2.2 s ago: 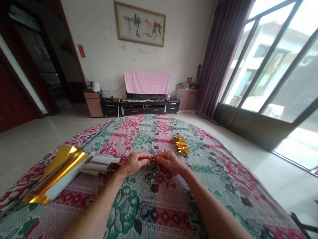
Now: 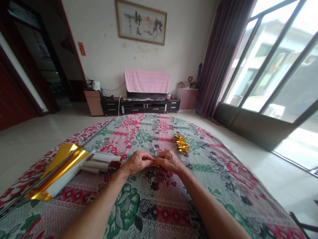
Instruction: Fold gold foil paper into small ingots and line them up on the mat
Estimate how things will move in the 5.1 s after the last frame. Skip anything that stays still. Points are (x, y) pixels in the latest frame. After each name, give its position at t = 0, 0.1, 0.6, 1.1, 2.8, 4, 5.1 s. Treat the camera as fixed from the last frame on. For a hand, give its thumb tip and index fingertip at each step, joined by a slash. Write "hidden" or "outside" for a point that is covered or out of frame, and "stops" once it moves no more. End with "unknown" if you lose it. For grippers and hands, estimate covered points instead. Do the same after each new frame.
left hand: (153, 163)/(155, 162) (153, 163)/(154, 163) (151, 160)/(152, 160) (152, 159)/(153, 160) (152, 153)/(149, 162) (153, 154)/(153, 159) (152, 156)/(153, 159)
right hand: (159, 160)/(160, 166) (158, 160)/(160, 166) (155, 159)/(157, 166) (154, 162)/(153, 164) unknown

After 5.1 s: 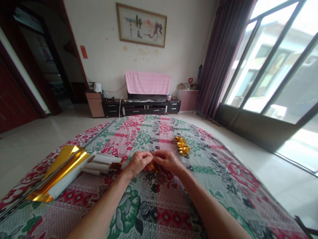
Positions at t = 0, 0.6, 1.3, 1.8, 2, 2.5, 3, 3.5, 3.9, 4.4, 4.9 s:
small folded gold foil piece: (152, 165) (154, 166) (152, 157) (152, 159) (153, 159) (154, 159) (153, 157) (153, 155) (154, 155) (152, 153) (153, 152)
left hand: (153, 158)/(154, 161) (154, 158)/(154, 162) (150, 151)/(151, 154) (151, 152)/(151, 156) (150, 152)/(151, 157) (153, 154)/(153, 157) (153, 155)/(152, 155) (155, 157)/(154, 155) (155, 158)/(154, 154) (152, 154)/(151, 153) (152, 154)/(151, 152)
right hand: (154, 158)/(150, 158) (154, 160)/(151, 154) (155, 157)/(153, 164) (154, 160)/(153, 165) (154, 161)/(152, 165) (154, 160)/(152, 165) (154, 159)/(152, 163) (154, 158)/(153, 162) (154, 158)/(152, 161) (155, 156)/(151, 155) (156, 153)/(151, 153)

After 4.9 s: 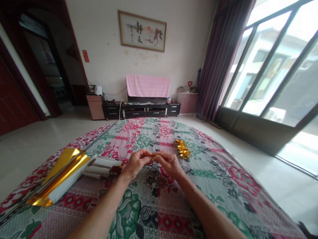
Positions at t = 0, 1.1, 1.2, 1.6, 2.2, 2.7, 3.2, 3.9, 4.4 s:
small folded gold foil piece: (154, 155) (152, 162) (150, 162) (155, 154) (154, 157) (151, 156) (152, 157) (154, 162) (155, 163)
left hand: (153, 157)/(151, 155) (151, 160)/(153, 145) (152, 160)/(154, 147) (149, 159)/(152, 152) (152, 157)/(153, 155) (152, 157)/(154, 154) (152, 158)/(155, 156) stops
right hand: (156, 157)/(152, 156) (154, 160)/(149, 154) (154, 160)/(149, 157) (161, 153)/(158, 155) (157, 157)/(156, 155) (155, 158)/(152, 157) (154, 159)/(152, 159) (155, 159)/(152, 161) (155, 159)/(153, 162)

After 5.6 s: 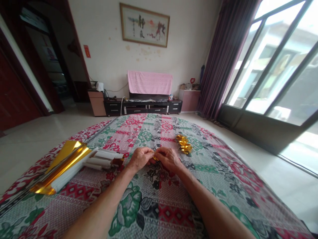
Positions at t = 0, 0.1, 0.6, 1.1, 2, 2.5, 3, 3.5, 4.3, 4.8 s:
small folded gold foil piece: (155, 158) (155, 158) (154, 153) (154, 155) (155, 155) (154, 155) (155, 154) (154, 152) (155, 150) (155, 149)
left hand: (155, 153)/(156, 155) (155, 154)/(156, 155) (152, 150)/(152, 151) (153, 151)/(153, 153) (154, 152)/(155, 153) (154, 152)/(154, 154) (153, 151)/(153, 154) (152, 150)/(152, 150) (151, 149)/(150, 151) (150, 148)/(150, 150)
right hand: (156, 154)/(156, 158) (156, 154)/(156, 158) (157, 153)/(155, 152) (156, 154)/(153, 153) (158, 153)/(156, 158) (157, 153)/(155, 155) (159, 150)/(159, 158) (158, 152)/(156, 155) (160, 149)/(159, 154) (160, 148)/(157, 148)

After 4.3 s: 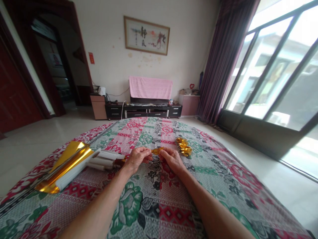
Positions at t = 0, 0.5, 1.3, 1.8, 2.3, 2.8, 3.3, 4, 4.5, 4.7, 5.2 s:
small folded gold foil piece: (156, 151) (156, 150) (156, 152) (155, 158) (155, 154) (155, 154) (155, 153) (155, 153) (156, 153) stops
right hand: (161, 151)/(159, 156) (161, 150)/(158, 150) (162, 150)/(159, 150) (158, 153)/(156, 157) (159, 152)/(157, 154) stops

